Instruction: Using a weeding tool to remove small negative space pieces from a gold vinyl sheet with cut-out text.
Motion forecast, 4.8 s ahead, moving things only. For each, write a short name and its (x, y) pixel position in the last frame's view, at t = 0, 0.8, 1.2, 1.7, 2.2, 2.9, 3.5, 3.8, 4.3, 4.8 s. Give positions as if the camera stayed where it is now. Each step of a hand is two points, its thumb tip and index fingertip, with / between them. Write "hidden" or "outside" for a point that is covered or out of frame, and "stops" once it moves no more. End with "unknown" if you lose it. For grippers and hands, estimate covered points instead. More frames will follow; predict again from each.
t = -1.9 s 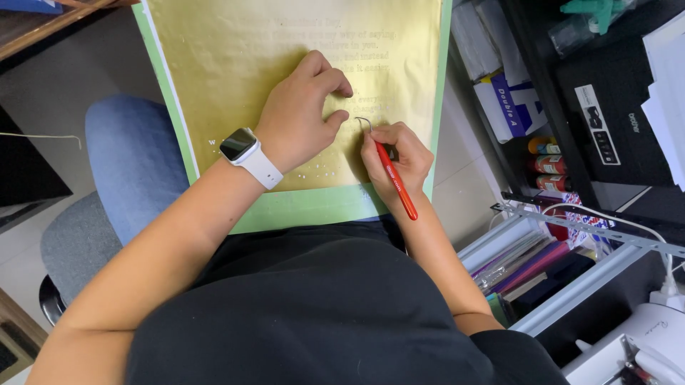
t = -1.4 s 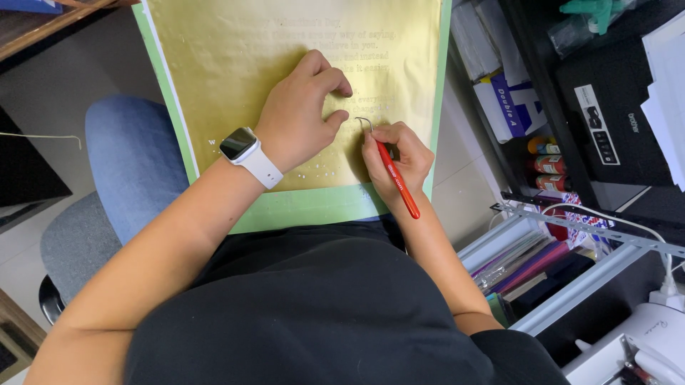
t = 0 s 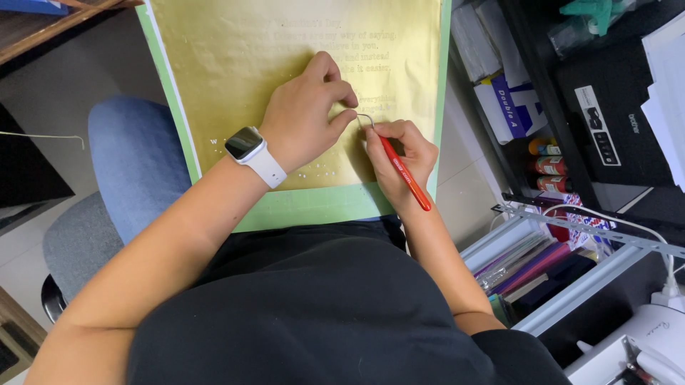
red-handled weeding hook: (398, 164) (393, 169) (391, 170) (400, 162) (436, 160) (479, 127) (408, 150) (404, 154) (402, 155) (412, 156)
green mat with gold vinyl sheet: (306, 96) (306, 96) (307, 95) (307, 95) (307, 95) (323, 90) stops
left hand: (355, 113)/(348, 110) (348, 117)/(347, 95) (343, 113)/(344, 89) (349, 113)/(347, 99) (344, 104)/(341, 110) (351, 126)/(351, 97) (359, 127)/(353, 92) (360, 129)/(352, 92) (360, 128)/(352, 93) (366, 117)/(354, 102)
right hand: (371, 131)/(375, 135) (370, 132)/(372, 139) (368, 132)/(370, 138) (369, 128)/(373, 134) (415, 114)/(407, 119) (438, 102)/(465, 82) (382, 118)/(388, 124) (385, 123)/(386, 128) (383, 123)/(385, 128) (385, 122)/(393, 126)

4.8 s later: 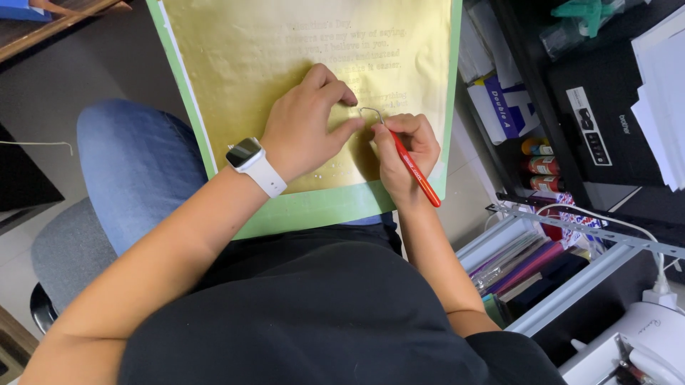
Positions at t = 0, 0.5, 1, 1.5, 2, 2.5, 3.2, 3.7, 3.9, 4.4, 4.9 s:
red-handled weeding hook: (408, 160) (403, 166) (397, 170) (399, 170) (399, 169) (402, 168) (403, 166) (408, 166) (402, 168) (420, 153) (413, 143)
green mat with gold vinyl sheet: (315, 96) (318, 98) (319, 98) (319, 97) (319, 97) (319, 97) (319, 98) (319, 97) (319, 97) (317, 99) (330, 97)
left hand: (361, 121)/(349, 107) (353, 109)/(347, 114) (349, 109)/(348, 112) (349, 111)/(346, 110) (348, 114)/(345, 109) (349, 118)/(346, 108) (348, 120)/(345, 108) (360, 134)/(355, 121) (356, 121)/(349, 124) (327, 116)/(326, 105) (346, 140)/(337, 88)
right hand: (380, 126)/(388, 131) (381, 132)/(383, 139) (378, 137)/(380, 144) (378, 136)/(381, 143) (378, 135)/(380, 142) (380, 135)/(384, 143) (382, 138)/(380, 145) (379, 134)/(385, 140) (370, 137)/(376, 139) (388, 122)/(394, 123) (416, 111)/(378, 82)

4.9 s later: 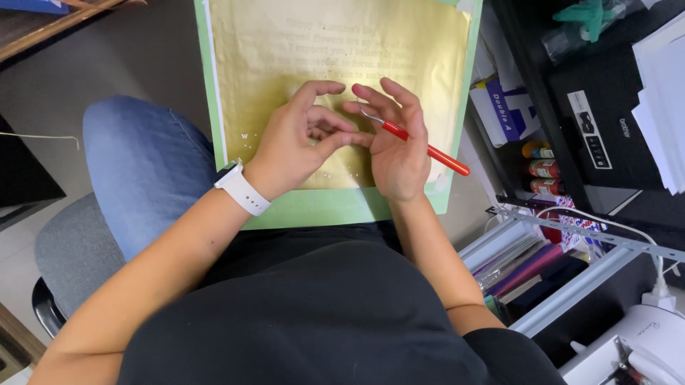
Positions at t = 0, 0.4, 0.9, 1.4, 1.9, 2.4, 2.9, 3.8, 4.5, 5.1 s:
red-handled weeding hook: (417, 142) (452, 147) (419, 156) (417, 162) (430, 154) (392, 158) (386, 158) (385, 157) (382, 158) (392, 157)
green mat with gold vinyl sheet: (336, 94) (336, 94) (336, 94) (336, 94) (336, 95) (308, 93) stops
left hand: (350, 138)/(343, 87) (338, 132)/(327, 91) (306, 100)/(305, 85) (243, 111)/(216, 103) (269, 122)/(190, 63) (259, 137)/(167, 83) (261, 138)/(174, 84) (255, 132)/(149, 79) (255, 126)/(121, 82) (328, 121)/(319, 95)
right hand: (421, 110)/(384, 81) (469, 116)/(421, 89) (393, 119)/(393, 116) (397, 126)/(393, 121) (409, 119)/(407, 118) (369, 123)/(370, 121) (365, 125)/(365, 126) (362, 125)/(363, 127) (359, 124)/(361, 130) (365, 127)/(370, 129)

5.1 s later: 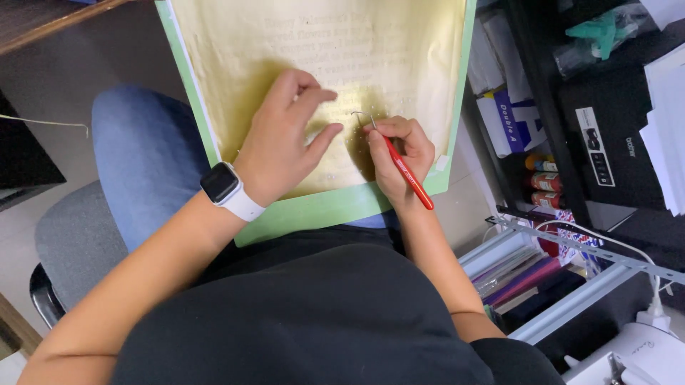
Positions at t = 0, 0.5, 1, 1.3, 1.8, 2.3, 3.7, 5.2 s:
red-handled weeding hook: (400, 164) (391, 172) (423, 146) (397, 158) (384, 166) (382, 167) (389, 164) (407, 165)
left hand: (339, 125)/(333, 97) (339, 122)/(332, 126) (285, 124)/(269, 94) (275, 125)/(260, 89) (275, 124)/(255, 86) (275, 124)/(257, 86) (348, 110)/(351, 88) (352, 109)/(341, 86)
right hand: (375, 132)/(380, 134) (358, 143)/(365, 142) (386, 117)/(392, 116) (372, 122)/(374, 124) (366, 127)/(367, 138) (365, 129)/(366, 138) (369, 129)/(370, 136) (377, 134)/(382, 140)

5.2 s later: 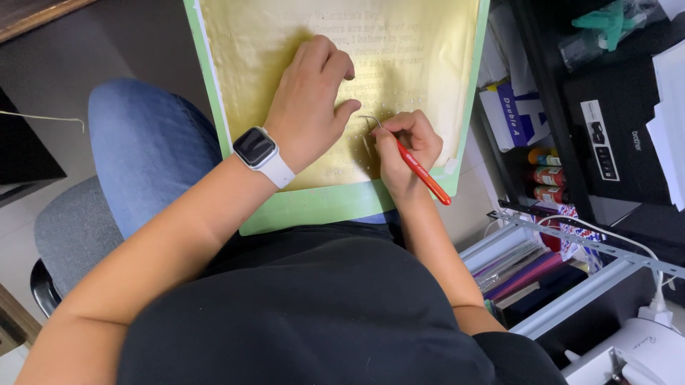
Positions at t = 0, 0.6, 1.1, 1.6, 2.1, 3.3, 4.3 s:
red-handled weeding hook: (412, 163) (423, 149) (508, 157) (442, 152) (384, 164) stops
left hand: (356, 105)/(346, 81) (311, 91)/(311, 93) (262, 95)/(241, 38) (249, 103)/(217, 50) (249, 104)/(220, 49) (249, 105)/(226, 52) (249, 104)/(229, 54)
right hand: (382, 131)/(387, 136) (390, 118)/(394, 122) (484, 98)/(487, 112) (412, 118)/(421, 119) (365, 126)/(370, 135) stops

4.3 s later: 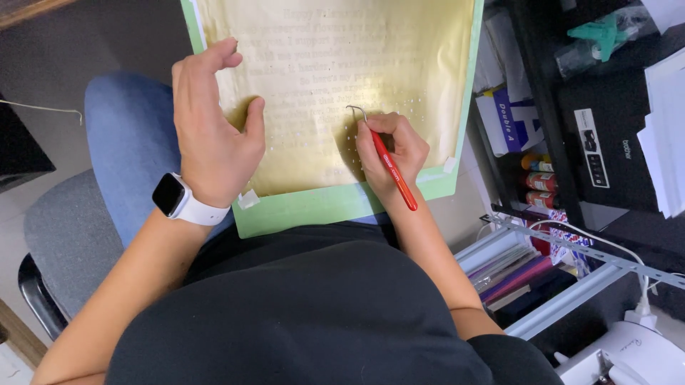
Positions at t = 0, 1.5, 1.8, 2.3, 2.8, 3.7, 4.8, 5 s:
red-handled weeding hook: (386, 160) (425, 138) (392, 156) (374, 160) (369, 162) (388, 159) (376, 169) (374, 168)
left hand: (250, 100)/(233, 48) (254, 116)/(239, 87) (262, 123)/(248, 94) (261, 122)/(246, 95) (261, 123)/(246, 94) (262, 115)/(265, 88) (291, 108)/(281, 97) (266, 113)/(259, 81)
right hand: (365, 124)/(369, 132) (392, 108)/(399, 110) (365, 122)/(372, 123) (345, 126)/(349, 129) (342, 126)/(345, 131) (358, 128)/(364, 133) (350, 131)/(355, 142) (349, 130)/(353, 142)

